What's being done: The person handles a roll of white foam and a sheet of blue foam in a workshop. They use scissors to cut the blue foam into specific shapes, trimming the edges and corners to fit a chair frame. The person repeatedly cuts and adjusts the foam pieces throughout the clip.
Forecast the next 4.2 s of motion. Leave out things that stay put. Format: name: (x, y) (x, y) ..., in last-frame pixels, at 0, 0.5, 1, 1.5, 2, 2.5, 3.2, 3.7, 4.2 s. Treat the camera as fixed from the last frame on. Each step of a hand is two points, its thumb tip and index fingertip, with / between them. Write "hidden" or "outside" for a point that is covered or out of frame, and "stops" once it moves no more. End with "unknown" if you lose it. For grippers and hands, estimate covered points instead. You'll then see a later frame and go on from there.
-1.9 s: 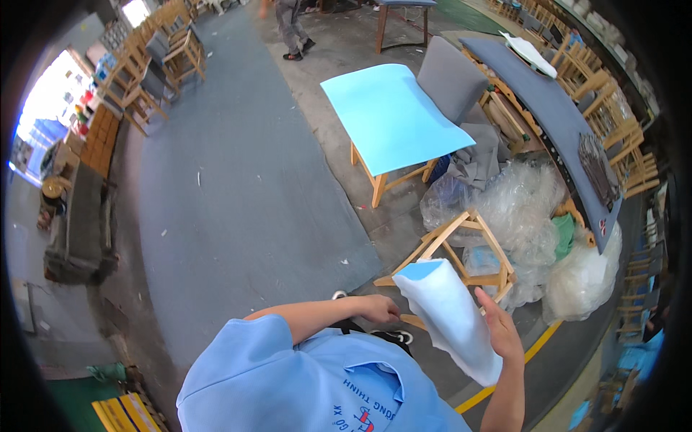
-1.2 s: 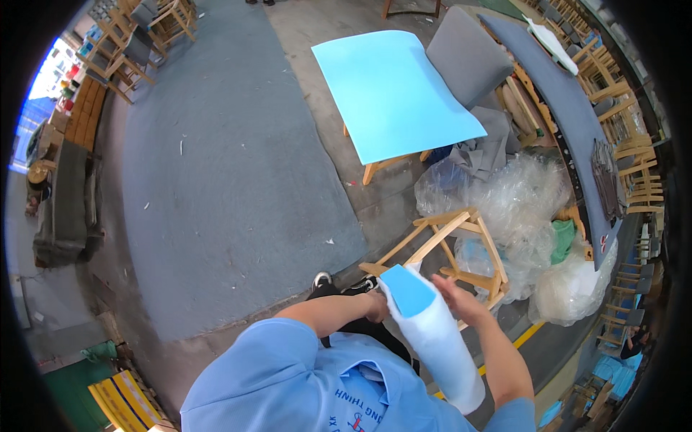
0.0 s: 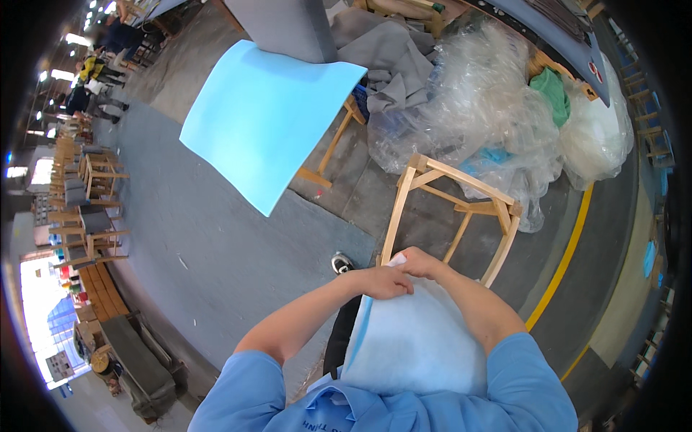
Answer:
small strip of white padding: hidden (398, 268) (399, 260) (403, 261) (420, 275) (412, 270) (417, 275) (435, 263) (526, 178)
left hand: (404, 289)/(412, 288) (400, 292)/(405, 289) (403, 292)/(408, 288) (405, 299)/(411, 295) (437, 301)/(440, 298) (439, 311)/(439, 302) (455, 316)/(455, 305) (464, 320)/(466, 311) (441, 281)/(437, 278)
right hand: (389, 270)/(390, 268) (394, 260)/(397, 257) (394, 266)/(391, 274) (405, 259)/(410, 259) (413, 281)/(411, 285) (422, 273)/(428, 291) (437, 282)/(448, 285) (459, 256)/(461, 255) (552, 218)/(556, 201)

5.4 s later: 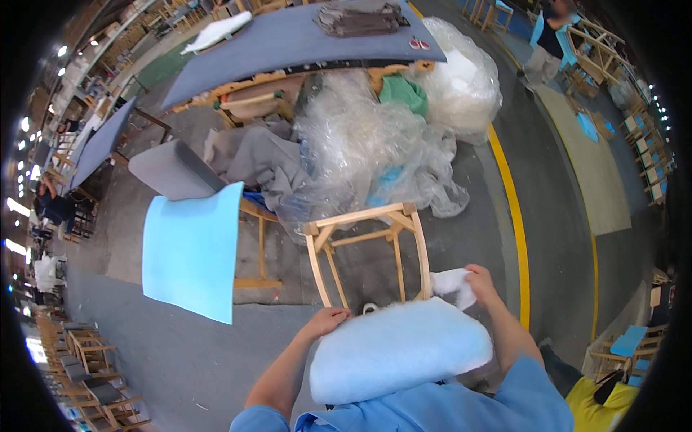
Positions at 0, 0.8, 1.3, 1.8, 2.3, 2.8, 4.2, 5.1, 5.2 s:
wooden chair frame with white padded backrest: (384, 308) (378, 319) (378, 319) (394, 300) (440, 205) (435, 192) (427, 188) stops
small strip of white padding: (452, 284) (290, 431) (498, 311) (477, 304) (500, 242) (519, 228) (592, 195) (550, 149) (543, 144)
left hand: (348, 314)/(351, 311) outside/(284, 399) (304, 360)/(323, 354) (345, 311)/(362, 317) (396, 214)/(408, 217) (403, 199)/(401, 208) (560, 162)/(559, 151) (532, 122)/(524, 121) (523, 122)/(515, 123)
right hand: (466, 278)/(461, 274) outside (511, 288)/(498, 291) (471, 279)/(456, 280) (494, 214)/(481, 211) (522, 204)/(511, 199) (590, 197)/(590, 188) (550, 152)/(548, 144) (543, 146)/(541, 139)

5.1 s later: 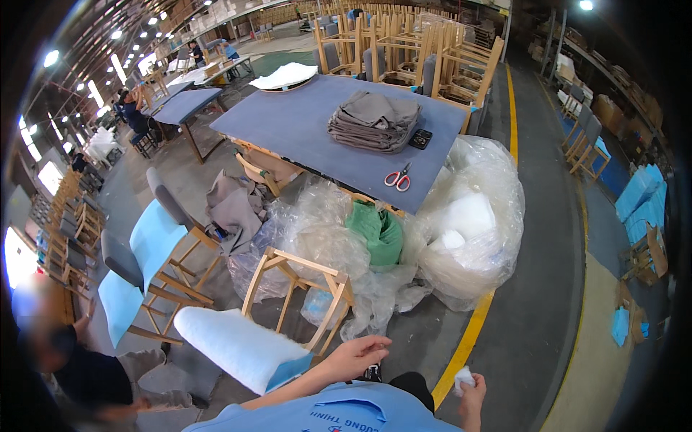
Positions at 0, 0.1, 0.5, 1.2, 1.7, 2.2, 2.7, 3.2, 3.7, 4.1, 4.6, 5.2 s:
small strip of white padding: (464, 379) (465, 367) (468, 305) (411, 263) hidden hidden hidden hidden hidden hidden hidden hidden
large white padding sheet: (471, 216) (471, 216) (471, 216) (471, 216) (471, 216) (471, 216) (471, 216) (461, 227) (471, 193) (500, 146) (510, 137) (358, 224)
green sack: (376, 231) (376, 231) (376, 231) (363, 235) (368, 234) (363, 233) stops
left hand: (382, 354)/(387, 344) (378, 344)/(381, 336) (393, 277)/(390, 262) (358, 242)/(354, 246) (373, 257)/(371, 259) (362, 277)/(360, 272) (380, 307)/(379, 306) (383, 297)/(379, 298) (370, 323)/(367, 327) (373, 333)/(370, 335) (361, 418)/(357, 415) outside
right hand: (460, 382)/(469, 373) (463, 370)/(470, 360) (467, 304)/(472, 301) (416, 262)/(416, 257) (370, 250)/(370, 250) (441, 239)/(446, 234) (476, 222)/(490, 209) (469, 245)/(470, 241) (500, 192)/(497, 184) (530, 126)/(531, 118) (533, 116)/(539, 111) (370, 118)/(389, 103)

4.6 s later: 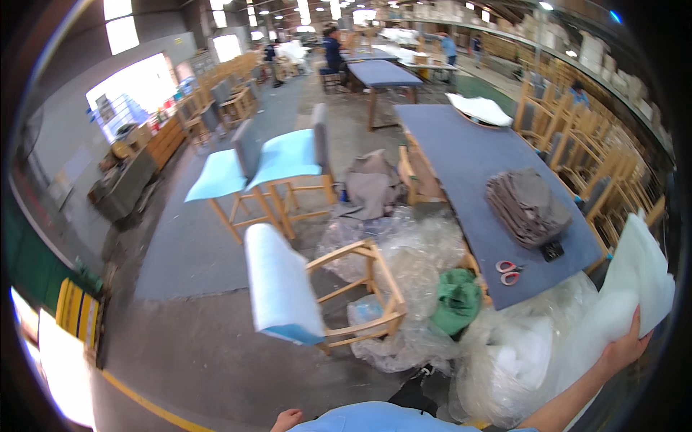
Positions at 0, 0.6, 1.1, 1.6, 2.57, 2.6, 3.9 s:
large white padding sheet: (616, 313) (454, 285) (406, 221) (394, 238) (428, 204) (428, 206) (432, 209)
left hand: (305, 410)/(305, 406) (237, 372)/(242, 371) (213, 331)/(216, 333) (203, 238)/(205, 239) (274, 195)/(276, 199) (276, 194)/(278, 198) (437, 186)/(452, 190)
right hand: (643, 309)/(651, 307) (525, 211)/(548, 207) (435, 146)/(472, 144) (431, 176)/(461, 181) (337, 194)/(352, 187) (333, 198)/(347, 192) (437, 192)/(438, 190)

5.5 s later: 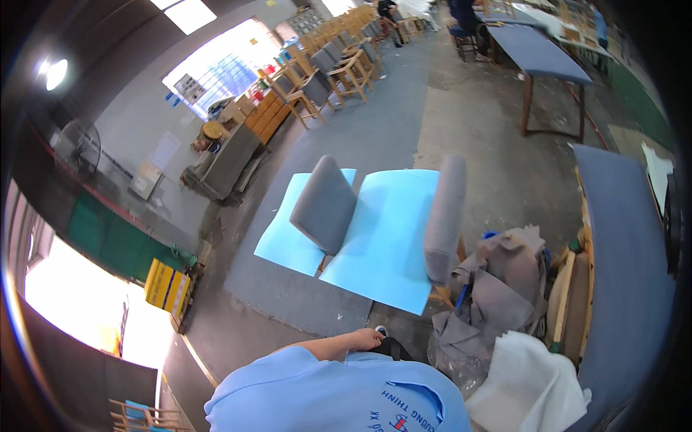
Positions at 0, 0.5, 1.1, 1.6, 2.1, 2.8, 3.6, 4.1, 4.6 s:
red-handled scissors: hidden hidden (374, 247) (300, 268) (308, 224) (304, 222) (324, 224) (310, 228) (275, 238)
blue foam sheet: (290, 229) (290, 229) (290, 229) (290, 229) (290, 229) (291, 215) (305, 217) (306, 222) (310, 221)
left hand: (383, 344)/(386, 339) (317, 306)/(320, 304) (331, 266)/(336, 260) (305, 289)/(311, 287) (248, 279)/(253, 277) (272, 252)/(275, 245) (288, 253)/(287, 243) stops

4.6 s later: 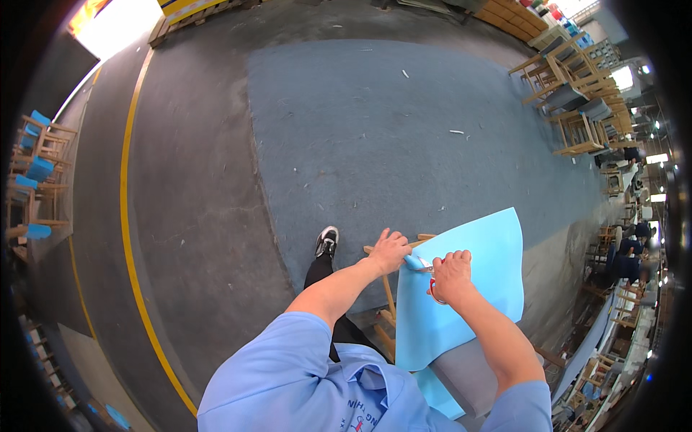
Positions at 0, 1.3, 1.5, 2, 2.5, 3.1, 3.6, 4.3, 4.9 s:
red-handled scissors: (432, 276) (412, 260) (403, 257) (466, 313) (473, 312) (482, 310) (482, 310) (459, 311) (510, 248)
blue foam sheet: (463, 289) (457, 282) (459, 281) (463, 277) (463, 277) (461, 279) (455, 289) (452, 286) (448, 290)
small blue foam scrap: hidden hidden (390, 236) (327, 240) (416, 162) (482, 208) (491, 212) (486, 217) (483, 219)
left hand: (403, 261)/(410, 254) (392, 256)/(396, 253) (379, 236)/(380, 232) (331, 242)/(337, 231) (426, 170)/(419, 168) (495, 217)/(492, 212) (485, 228)/(496, 236) (479, 227)/(482, 234) (480, 231)/(483, 239)
right hand: (431, 290)/(445, 268) (413, 268)/(414, 265) (407, 266)/(410, 261) (452, 320)/(467, 316) (485, 257)/(505, 264) (483, 231)/(505, 238) (480, 236)/(489, 240) (444, 317)/(454, 323) (495, 253)/(503, 260)

